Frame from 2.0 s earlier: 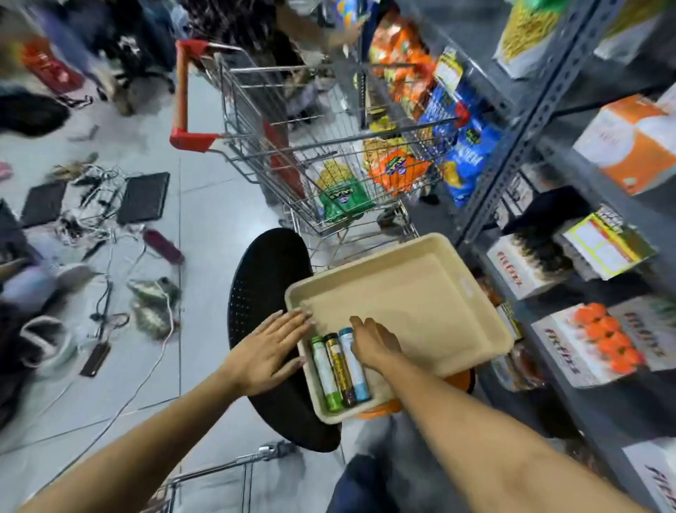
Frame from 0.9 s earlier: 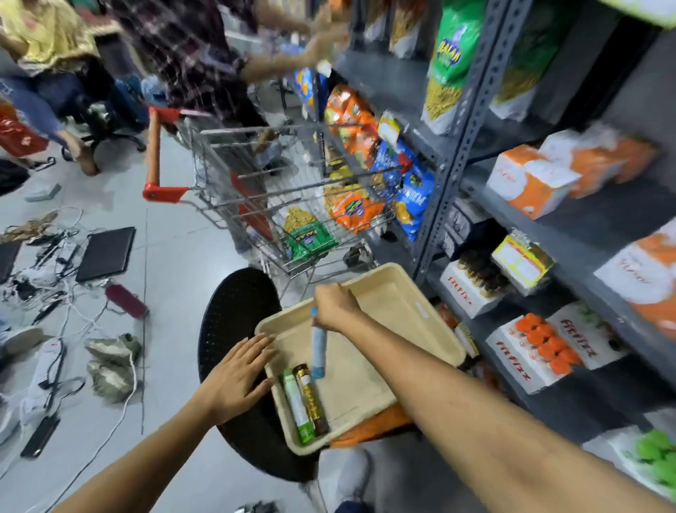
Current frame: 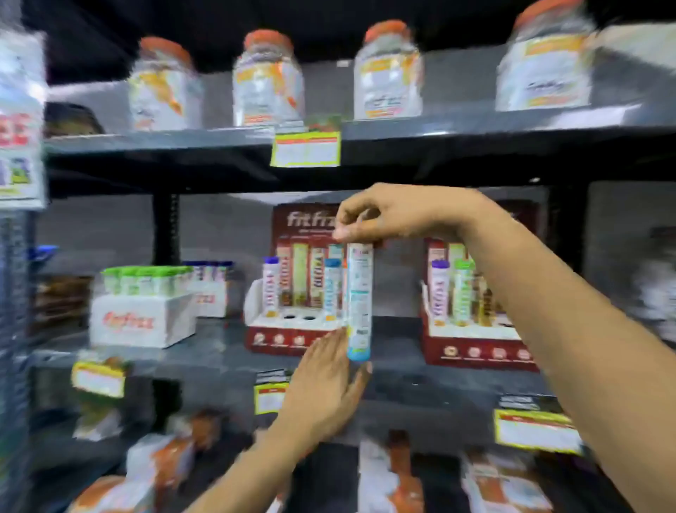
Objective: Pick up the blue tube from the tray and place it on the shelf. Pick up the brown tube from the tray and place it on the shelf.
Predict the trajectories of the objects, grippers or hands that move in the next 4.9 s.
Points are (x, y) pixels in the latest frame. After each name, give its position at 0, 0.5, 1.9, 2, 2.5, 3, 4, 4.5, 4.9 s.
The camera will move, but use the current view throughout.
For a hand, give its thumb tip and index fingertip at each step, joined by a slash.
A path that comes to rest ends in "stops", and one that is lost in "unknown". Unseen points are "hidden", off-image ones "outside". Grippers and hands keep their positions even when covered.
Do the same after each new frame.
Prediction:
blue and white tube: (360, 301) (510, 286) stops
brown and gold tube: hidden hidden hidden hidden hidden hidden hidden outside (154, 364)
left hand: (370, 363)/(355, 328) (433, 362)/(415, 369) (356, 419)/(344, 376) (290, 469)/(280, 416) outside unknown
right hand: (335, 243)/(343, 244) (504, 241)/(487, 236) (401, 290)/(386, 275) (326, 345)/(313, 332) outside unknown

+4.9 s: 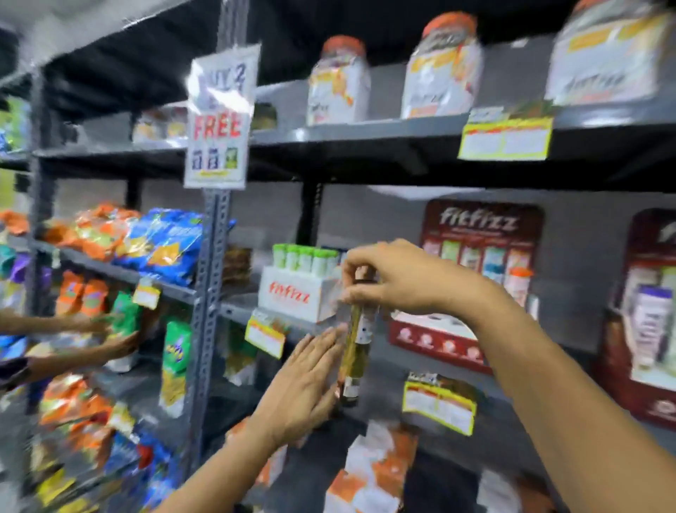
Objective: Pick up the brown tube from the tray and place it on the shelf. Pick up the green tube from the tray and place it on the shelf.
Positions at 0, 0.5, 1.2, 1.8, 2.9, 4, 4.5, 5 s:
brown and gold tube: (358, 341) (455, 271) (462, 285) (462, 292) hidden hidden hidden (458, 293)
green and white tube: outside outside outside outside outside outside outside (197, 504)
left hand: (342, 379)/(348, 338) (401, 337)/(393, 304) (397, 342)/(388, 327) (391, 339)/(391, 325) outside outside outside (212, 423)/(215, 394)
right hand: (334, 300)/(347, 294) (467, 223)/(444, 224) (474, 252)/(452, 224) (463, 264)/(445, 245) outside outside outside (210, 456)/(193, 439)

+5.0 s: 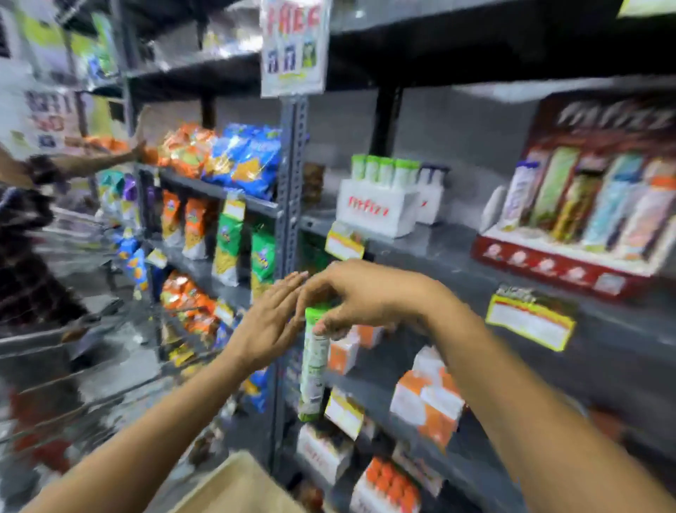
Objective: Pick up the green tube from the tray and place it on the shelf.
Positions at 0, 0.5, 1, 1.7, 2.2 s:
green and white tube: (313, 362) (508, 181) (548, 179) (544, 185) (544, 189)
left hand: (311, 309)/(308, 289) (446, 248)/(450, 223) (465, 255)/(458, 247) (465, 253)/(462, 244) (466, 253)/(462, 243)
right hand: (317, 330)/(300, 317) (502, 130)/(499, 137) (555, 135)/(551, 137) (542, 150)/(543, 151) (539, 169)/(546, 153)

